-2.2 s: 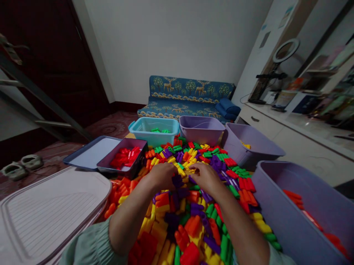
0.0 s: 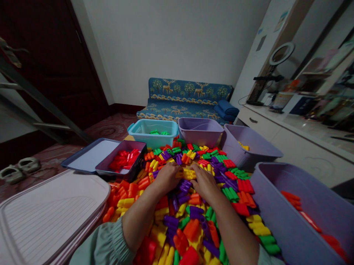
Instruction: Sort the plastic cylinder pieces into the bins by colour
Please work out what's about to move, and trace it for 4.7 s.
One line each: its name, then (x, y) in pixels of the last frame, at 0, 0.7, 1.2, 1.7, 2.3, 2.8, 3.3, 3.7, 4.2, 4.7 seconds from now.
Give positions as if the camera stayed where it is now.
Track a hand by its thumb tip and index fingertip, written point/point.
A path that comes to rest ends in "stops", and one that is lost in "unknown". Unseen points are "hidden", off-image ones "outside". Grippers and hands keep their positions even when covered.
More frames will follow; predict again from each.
bunch of yellow cylinder pieces: (188, 174) (187, 165) (188, 167) (187, 171) (190, 166) (186, 166) (187, 165) (186, 164) (210, 153) (248, 138)
left hand: (179, 178)/(184, 172) (188, 163)/(186, 159) (180, 157)/(184, 159) (192, 171)/(189, 169) (178, 155)/(179, 155) (184, 161)/(185, 152) (186, 163)/(183, 156) (184, 160)/(180, 155) (211, 152)/(206, 140) (256, 132)/(246, 124)
right hand: (193, 180)/(190, 170) (189, 170)/(190, 163) (191, 164)/(192, 161) (190, 165)/(190, 162) (198, 160)/(195, 161) (186, 169)/(190, 161) (188, 168)/(191, 161) (188, 167)/(189, 164) (203, 157)/(206, 150) (247, 127)/(246, 127)

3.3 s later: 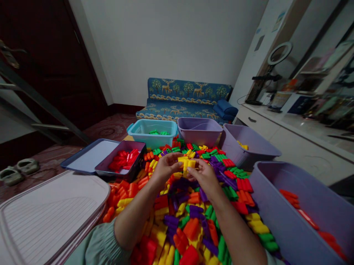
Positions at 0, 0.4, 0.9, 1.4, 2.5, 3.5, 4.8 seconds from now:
bunch of yellow cylinder pieces: (186, 165) (186, 163) (208, 153) (247, 137) hidden hidden hidden
bunch of purple cylinder pieces: hidden hidden hidden hidden (188, 177) (189, 174) (181, 171)
left hand: (186, 163)/(182, 156) (184, 159)/(179, 155) (210, 152)/(205, 139) (254, 132)/(244, 124) (158, 181)/(163, 176) (170, 160)/(167, 161) (180, 177)/(184, 167)
right hand: (188, 168)/(190, 161) (188, 167)/(188, 164) (202, 156)/(205, 150) (245, 126)/(244, 127) (189, 184)/(186, 175) (193, 182)/(188, 170) (185, 178)/(183, 163)

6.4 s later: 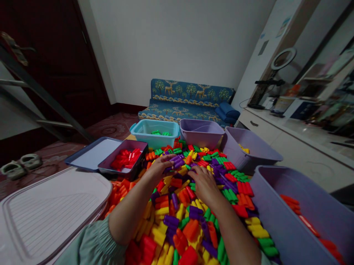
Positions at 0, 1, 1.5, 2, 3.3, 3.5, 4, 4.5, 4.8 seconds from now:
bunch of purple cylinder pieces: (176, 161) (185, 169) (196, 166) (191, 169) (201, 128) hidden hidden hidden hidden
left hand: (175, 164)/(176, 156) (180, 158)/(182, 163) (173, 177)/(185, 175) (180, 167)/(180, 165) (195, 120)/(193, 120) (183, 143)/(184, 141) (180, 159)/(182, 152) (178, 172)/(187, 170) (178, 175)/(186, 174)
right hand: (198, 182)/(187, 175) (185, 172)/(187, 167) (194, 164)/(196, 163) (193, 165)/(193, 164) (206, 125)/(203, 124) (206, 135)/(206, 133) (212, 168)/(213, 161) (205, 159)/(204, 159) (201, 155)/(205, 152)

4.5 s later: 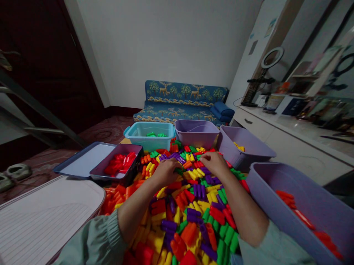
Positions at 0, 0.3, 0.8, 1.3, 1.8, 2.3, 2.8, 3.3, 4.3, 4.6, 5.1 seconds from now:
bunch of red cylinder pieces: hidden hidden hidden hidden hidden hidden (218, 171) (201, 175) (191, 179) (191, 178) (195, 178)
left hand: (175, 174)/(183, 172) (174, 177)/(183, 175) (175, 176)/(182, 174) (173, 176)/(181, 174) (173, 174)/(179, 171) (174, 172)/(171, 173) (178, 173)/(178, 170) (178, 174)/(179, 170) (162, 187)/(163, 187) (164, 203)/(169, 194) (181, 186)/(184, 178)
right hand: (201, 159)/(200, 159) (197, 155)/(201, 152) (184, 155)/(183, 149) (187, 175)/(186, 172) (207, 173)/(205, 170) (197, 175)/(192, 170) (217, 174)/(217, 166) (202, 178)/(201, 174) (190, 186)/(184, 175) (196, 195)/(193, 186) (227, 180)/(226, 174)

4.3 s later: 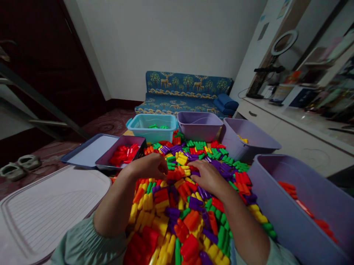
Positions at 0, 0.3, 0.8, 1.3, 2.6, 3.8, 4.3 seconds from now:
bunch of red cylinder pieces: (194, 169) (194, 169) (198, 169) (201, 169) (185, 156) (181, 154) (183, 158)
left hand: (166, 176)/(166, 176) (168, 191)/(173, 183) (184, 176)/(187, 169) (184, 174)/(186, 173) (184, 156)/(183, 154) unknown
right hand: (193, 176)/(187, 166) (198, 185)/(196, 176) (229, 170)/(228, 165) (202, 173)/(195, 165) (195, 156)/(194, 148) (185, 162)/(186, 157) (183, 166)/(185, 161)

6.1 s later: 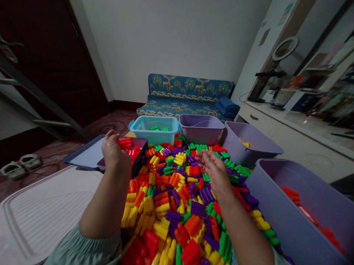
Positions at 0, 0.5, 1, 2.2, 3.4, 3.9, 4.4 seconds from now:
bunch of red cylinder pieces: (153, 158) (128, 155) stops
bunch of yellow cylinder pieces: hidden hidden (180, 175) (187, 165) (197, 162) (194, 164) (194, 164)
right hand: (204, 153)/(202, 151) (199, 157)/(199, 154) (178, 185)/(176, 170) (185, 172)/(184, 156) (196, 159)/(194, 160) (190, 164)/(187, 162) (191, 162)/(187, 163)

